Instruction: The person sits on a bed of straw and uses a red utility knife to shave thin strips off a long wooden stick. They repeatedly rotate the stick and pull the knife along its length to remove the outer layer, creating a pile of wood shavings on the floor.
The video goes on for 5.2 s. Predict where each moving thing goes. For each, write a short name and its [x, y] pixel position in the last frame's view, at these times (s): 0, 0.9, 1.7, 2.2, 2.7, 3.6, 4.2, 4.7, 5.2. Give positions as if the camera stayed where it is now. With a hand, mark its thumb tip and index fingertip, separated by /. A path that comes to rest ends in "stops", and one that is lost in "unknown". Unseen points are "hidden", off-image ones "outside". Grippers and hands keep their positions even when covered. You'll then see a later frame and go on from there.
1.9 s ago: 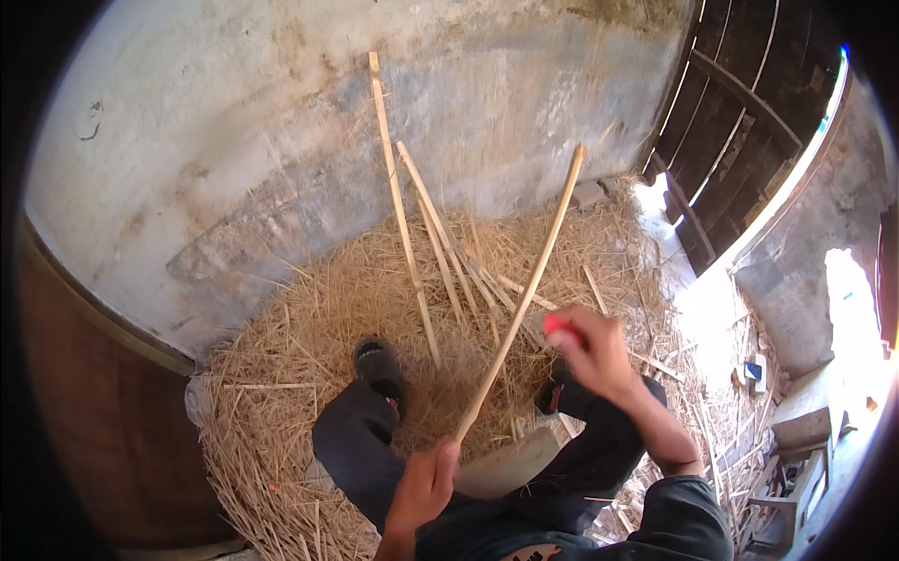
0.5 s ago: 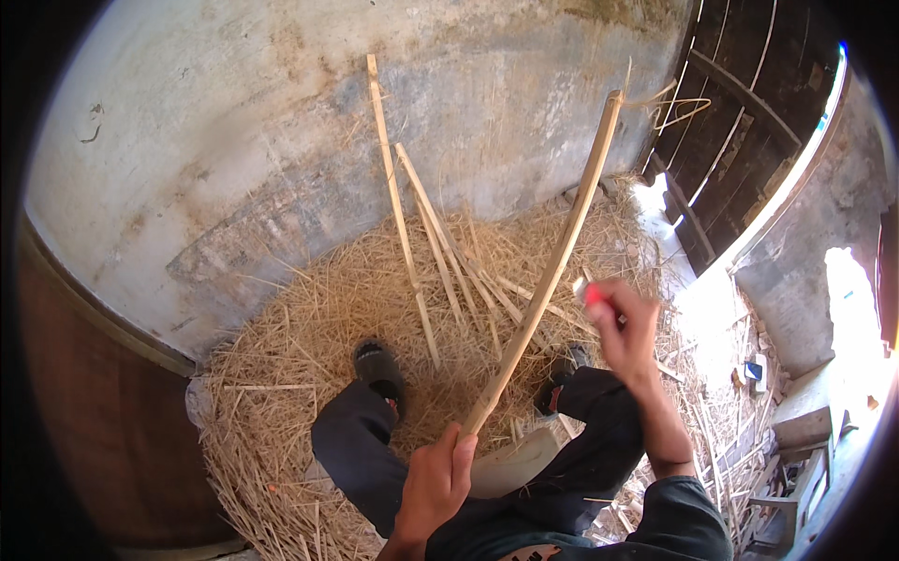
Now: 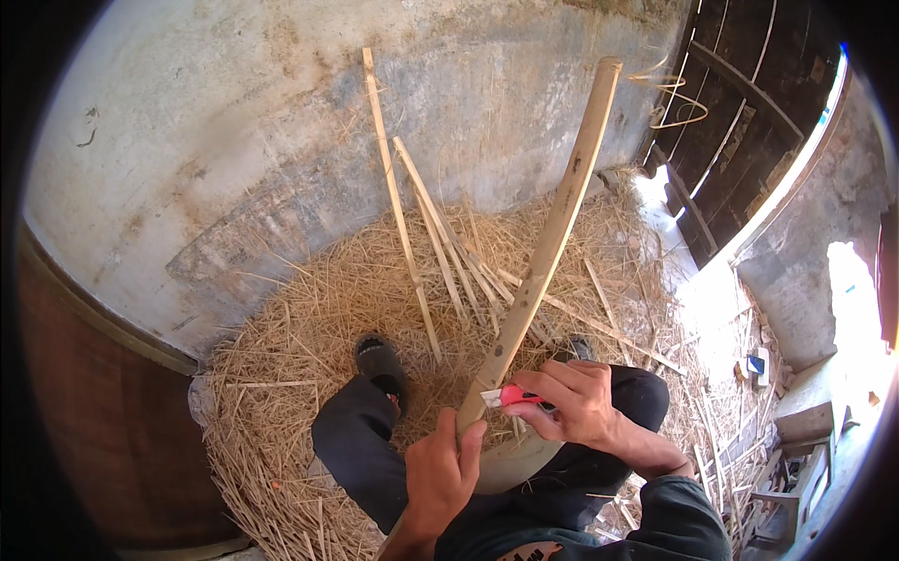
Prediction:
long flat bamboo stick: [531, 295] [567, 323] [544, 313] [547, 343] [527, 339] [483, 351] [470, 369] [437, 355] [442, 265]
red utility knife: [517, 397] [634, 269] [558, 351] [633, 209] [614, 233] [597, 209] [627, 217] [633, 225] [606, 233]
left hand: [481, 423]/[463, 432] [497, 452]/[482, 459] [484, 425]/[471, 440] [476, 458]/[464, 467] [459, 450]/[450, 464] [435, 441]/[414, 456] [404, 454]/[400, 461] [379, 446]/[379, 452] [405, 396]/[423, 407]
right hand: [504, 412]/[516, 380] [633, 267]/[627, 263] [538, 365]/[549, 344] [628, 212]/[630, 204] [623, 194]/[597, 216] [575, 212]/[577, 213] [601, 225]/[595, 238] [608, 214]/[601, 230] [564, 239]/[556, 209]

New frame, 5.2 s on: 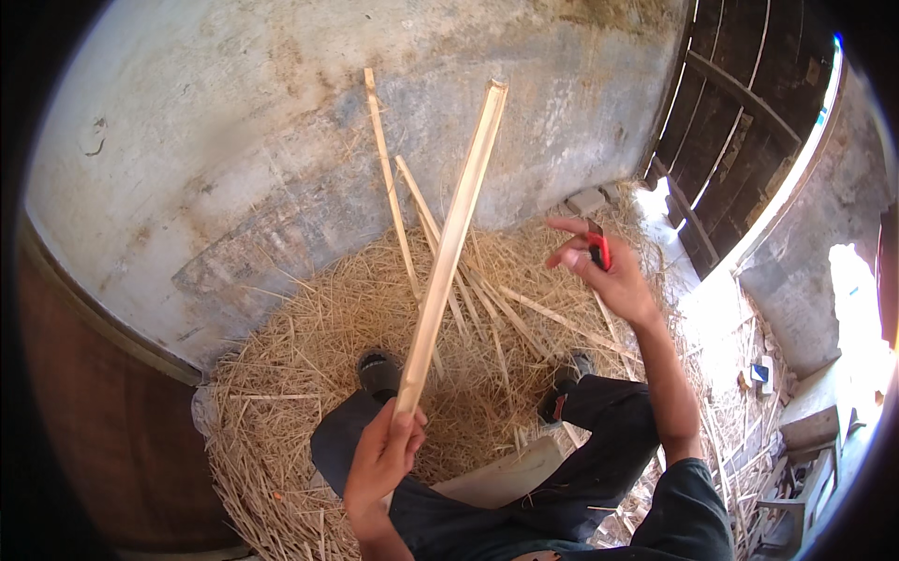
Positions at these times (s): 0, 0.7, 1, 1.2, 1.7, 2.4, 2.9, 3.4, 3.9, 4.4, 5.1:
long flat bamboo stick: [441, 283] [529, 305] [505, 289] [512, 281] [515, 275] [511, 276] [503, 314] [496, 333] [522, 353] [522, 339] [530, 301]
red utility knife: [600, 250] [580, 288] [555, 320] [511, 368] [505, 366] [507, 360] [540, 293] [547, 273] [608, 216] [621, 225] [519, 381]
left hand: [405, 408]/[423, 420] [466, 411]/[484, 425] [458, 404]/[480, 413] [461, 407]/[481, 402] [470, 410]/[470, 401] [463, 409]/[462, 406] [457, 424]/[456, 423] [455, 434]/[451, 434] [459, 466]/[451, 467] [439, 446]/[450, 446] [470, 416]/[469, 415]
right hand: [559, 256]/[551, 228] [530, 300]/[532, 292] [533, 339]/[537, 307] [505, 385]/[512, 350] [501, 386]/[506, 348] [505, 370]/[503, 342] [531, 305]/[535, 284] [530, 286]/[539, 266] [597, 215]/[604, 209] [618, 221]/[596, 229] [507, 399]/[515, 370]

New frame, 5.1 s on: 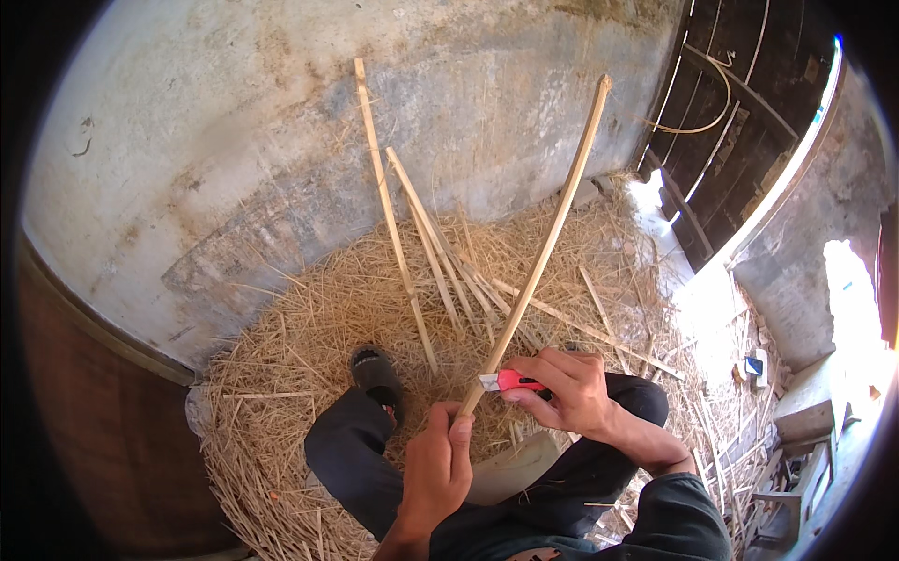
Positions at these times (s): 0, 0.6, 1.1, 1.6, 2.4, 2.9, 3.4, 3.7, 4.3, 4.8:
long flat bamboo stick: [525, 297] [522, 302] [524, 292] [521, 307] [538, 360] [508, 374] [456, 377] [463, 386] [448, 395] [449, 399]
red utility knife: [515, 380] [533, 357] [514, 377] [536, 341] [630, 221] [633, 254] [602, 248] [592, 237] [590, 262] [614, 254]
left hand: [466, 417]/[464, 415] [469, 422]/[464, 419] [468, 414]/[465, 415] [472, 423]/[464, 420] [459, 475]/[455, 463] [442, 463]/[428, 455] [419, 450]/[401, 440] [421, 454]/[404, 445] [390, 458]/[377, 451] [386, 461]/[378, 455]
right hand: [504, 398]/[511, 369] [521, 369]/[530, 345] [505, 393]/[514, 364] [530, 348]/[537, 324] [618, 217]/[625, 209] [642, 218]/[614, 231] [591, 251]/[601, 218] [575, 242]/[578, 228] [580, 266]/[583, 262] [590, 259]/[591, 271]

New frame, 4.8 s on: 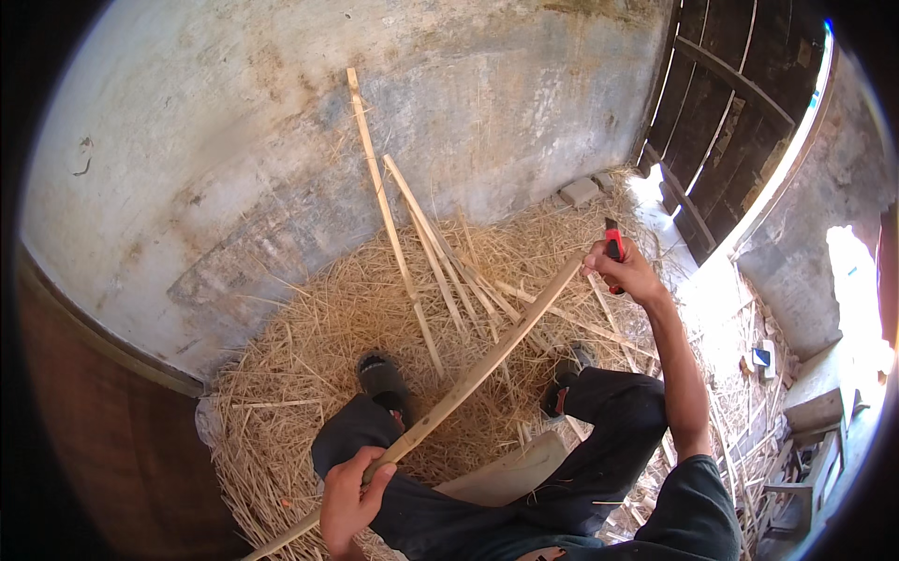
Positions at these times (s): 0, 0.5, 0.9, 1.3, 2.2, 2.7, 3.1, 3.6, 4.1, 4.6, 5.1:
long flat bamboo stick: [452, 401] [434, 374] [468, 303] [546, 320] [562, 303] [528, 244] [532, 236] [537, 234] [551, 234] [563, 233] [555, 232]
red utility knife: [614, 251] [613, 241] [578, 281] [598, 278] [685, 228] [553, 356] [498, 399] [494, 401] [504, 406] [508, 407] [513, 387]
left hand: [392, 464]/[385, 459] [369, 450]/[378, 457] [405, 414]/[431, 423] [464, 423]/[470, 411] [382, 464]/[370, 457] [463, 418]/[472, 430] [475, 417]/[478, 418] [473, 417]/[468, 415] [484, 424]/[478, 417] [487, 429]/[481, 422] [483, 432]/[477, 431]
right hand: [590, 257]/[591, 269] [594, 238]/[594, 224] [562, 266]/[536, 240] [581, 252]/[561, 254] [707, 192]/[680, 180] [544, 370]/[544, 341] [502, 415]/[503, 384] [497, 416]/[498, 384] [504, 417]/[506, 386] [507, 417]/[511, 385] [511, 398]/[517, 368]

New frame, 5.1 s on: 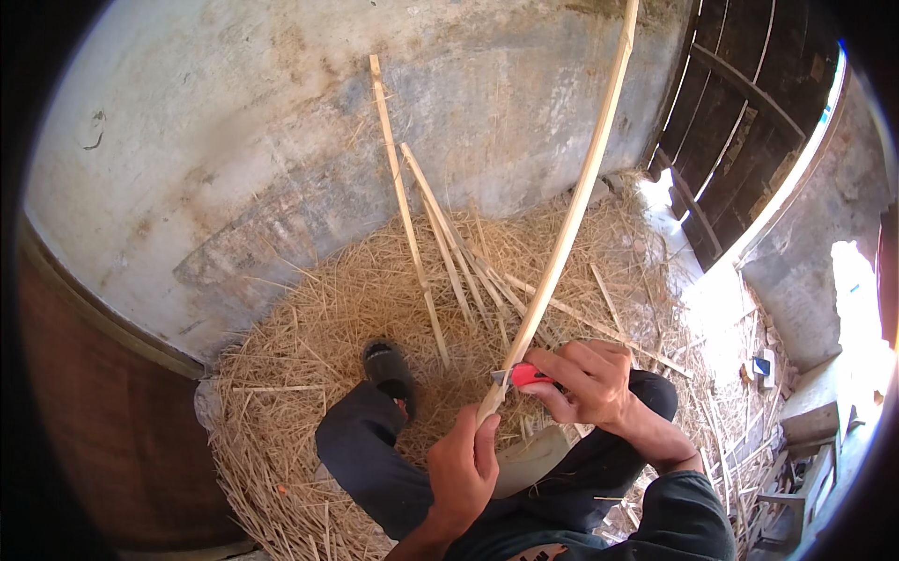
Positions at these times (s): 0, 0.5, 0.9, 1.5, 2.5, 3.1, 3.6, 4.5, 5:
long flat bamboo stick: [573, 224] [570, 241] [574, 267] [570, 285] [567, 262] [564, 258] [564, 278] [533, 219] [540, 216]
red utility knife: [528, 374] [563, 317] [607, 255] [625, 216] [628, 265] [663, 216] [648, 210] [550, 370] [521, 388]
left hand: [495, 419]/[488, 418] [483, 437]/[478, 441] [480, 454]/[474, 457] [474, 461]/[470, 461] [458, 437]/[441, 447] [455, 439]/[435, 449] [431, 450]/[407, 454] [466, 410]/[473, 433] [482, 411]/[489, 430]
right hand: [525, 385]/[533, 355] [568, 311]/[573, 291] [598, 260]/[603, 246] [617, 215]/[623, 207] [648, 226]/[601, 239] [647, 196]/[649, 174] [627, 209]/[624, 205] [539, 386]/[546, 354] [515, 405]/[520, 371]

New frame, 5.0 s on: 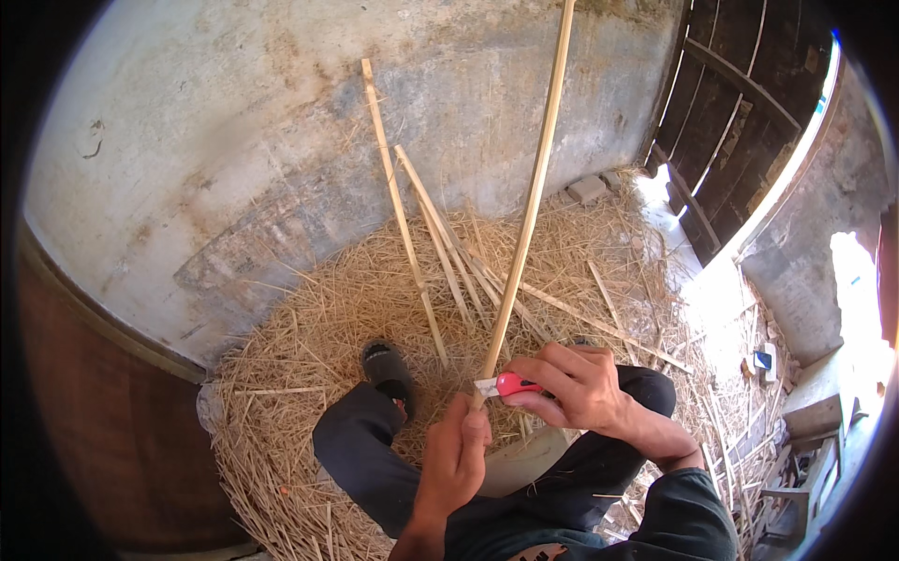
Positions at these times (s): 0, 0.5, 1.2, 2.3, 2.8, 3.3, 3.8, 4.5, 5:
long flat bamboo stick: [531, 213] [537, 215] [546, 226] [558, 248] [568, 266] [561, 243] [539, 216] [538, 220] [606, 247]
red utility knife: [514, 384] [515, 388] [537, 341] [587, 221] [614, 177] [577, 276] [523, 376] [522, 374] [625, 241]
left hand: [475, 407]/[483, 426] [483, 410]/[482, 421] [489, 420]/[481, 431] [478, 452]/[470, 459] [476, 466]/[469, 463] [473, 439]/[468, 454] [489, 402]/[488, 419] [493, 407]/[484, 414] [504, 445]/[496, 450]
right hand: [508, 401]/[513, 366] [511, 402]/[518, 369] [527, 359]/[535, 332] [583, 222]/[589, 210] [609, 177]/[608, 175] [581, 274]/[568, 280] [514, 391]/[519, 363] [515, 391]/[520, 360] [608, 244]/[607, 238]

